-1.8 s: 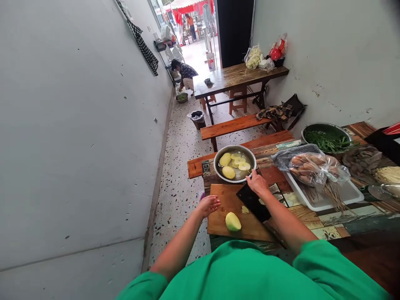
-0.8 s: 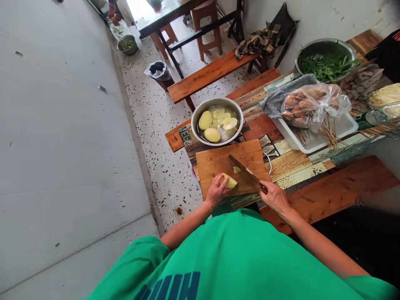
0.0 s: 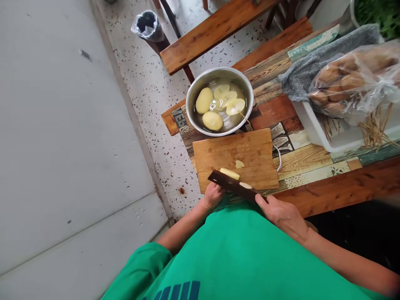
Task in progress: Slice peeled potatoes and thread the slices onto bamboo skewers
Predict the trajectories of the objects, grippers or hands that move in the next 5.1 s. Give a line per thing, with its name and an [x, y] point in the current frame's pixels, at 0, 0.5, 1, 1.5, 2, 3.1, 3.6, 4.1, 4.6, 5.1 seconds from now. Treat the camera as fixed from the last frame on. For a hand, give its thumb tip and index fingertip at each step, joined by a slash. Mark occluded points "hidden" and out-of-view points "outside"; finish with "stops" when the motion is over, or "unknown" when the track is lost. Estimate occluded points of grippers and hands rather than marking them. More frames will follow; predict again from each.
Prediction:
dark cleaver: [234, 186] [236, 184] [237, 183] [235, 180] [233, 177] [235, 182] [236, 181] [235, 179] [230, 173] [236, 183]
left hand: [229, 189]/[227, 191] [226, 188]/[225, 192] [227, 187]/[228, 191] [227, 185]/[228, 183] [226, 185]/[228, 180] [227, 185]/[226, 184] [227, 185]/[226, 184] [227, 185]/[229, 180] [227, 185]/[229, 176] [227, 186]/[225, 185]
right hand: [265, 207]/[257, 197] [269, 203]/[260, 194] [272, 201]/[264, 196] [267, 195]/[264, 197] [262, 191]/[259, 194] [267, 196]/[266, 201] [269, 196]/[267, 200] [264, 191]/[263, 194] [254, 184]/[253, 186] [271, 202]/[267, 204]

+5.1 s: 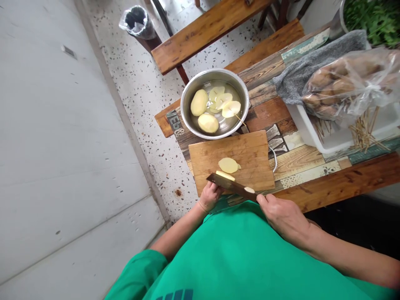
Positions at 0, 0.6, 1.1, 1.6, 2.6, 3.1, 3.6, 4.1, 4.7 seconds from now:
dark cleaver: [233, 187] [235, 186] [234, 184] [229, 179] [238, 188] [238, 188] [237, 187] [234, 184] [233, 180]
left hand: [224, 189]/[222, 188] [225, 188]/[223, 186] [224, 189]/[225, 183] [225, 187]/[226, 181] [225, 190]/[224, 187] [225, 190]/[225, 188] [223, 188]/[225, 186] stops
right hand: [268, 204]/[264, 207] [269, 204]/[265, 204] [263, 200]/[262, 201] [253, 189]/[251, 189] [272, 204]/[269, 207] [273, 206]/[269, 209] [268, 202]/[266, 205] [263, 199]/[261, 201] [257, 195]/[256, 197]

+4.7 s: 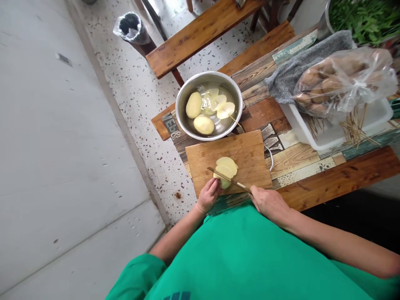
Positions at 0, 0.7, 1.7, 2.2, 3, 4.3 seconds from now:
dark cleaver: [230, 180] [231, 189] [231, 186] [232, 188] [233, 190] [230, 182]
right hand: [254, 194]/[254, 196] [263, 204]/[262, 206] [260, 202]/[258, 203] unknown

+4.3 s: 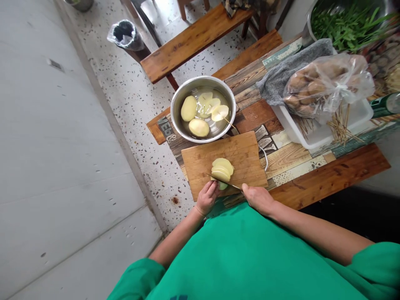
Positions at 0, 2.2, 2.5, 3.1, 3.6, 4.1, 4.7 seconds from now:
dark cleaver: [227, 183] hidden [235, 161] [252, 163] stops
cut peeled potato: [222, 184] [221, 184] [215, 184] [211, 191] stops
stack of potato slices: [223, 169] [223, 169] [223, 169] [223, 169] [223, 169] [224, 176] [199, 130]
left hand: [220, 190]/[222, 185] [219, 191]/[221, 185] [214, 194]/[213, 186] [213, 199]/[204, 182] [223, 178]/[222, 151] [223, 181]/[221, 175] [199, 130]/[195, 115]

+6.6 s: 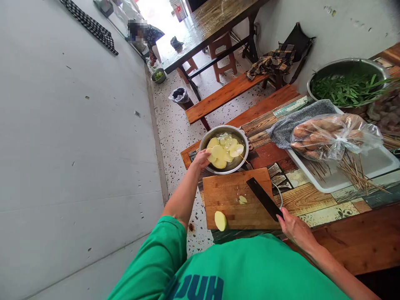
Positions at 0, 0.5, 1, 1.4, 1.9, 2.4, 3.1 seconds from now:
dark cleaver: [264, 198] [264, 198] [264, 198] [264, 198] [263, 200] [256, 211] [244, 211]
cut peeled potato: [220, 221] [220, 221] [220, 221] [220, 221] [220, 221] [224, 221] [231, 207]
stack of potato slices: [216, 154] [206, 150] [213, 146] [217, 149] stops
left hand: [214, 150]/[212, 149] [204, 140]/[207, 146] [212, 144]/[213, 145] [213, 147]/[218, 144] [212, 208]/[206, 196] [230, 226]/[220, 213] [233, 206]/[227, 204]
right hand: [278, 216]/[279, 217] [278, 216]/[279, 217] [278, 216]/[280, 217] [278, 216]/[279, 216] [277, 220]/[282, 222] [274, 229]/[278, 230] [260, 226]/[263, 228]

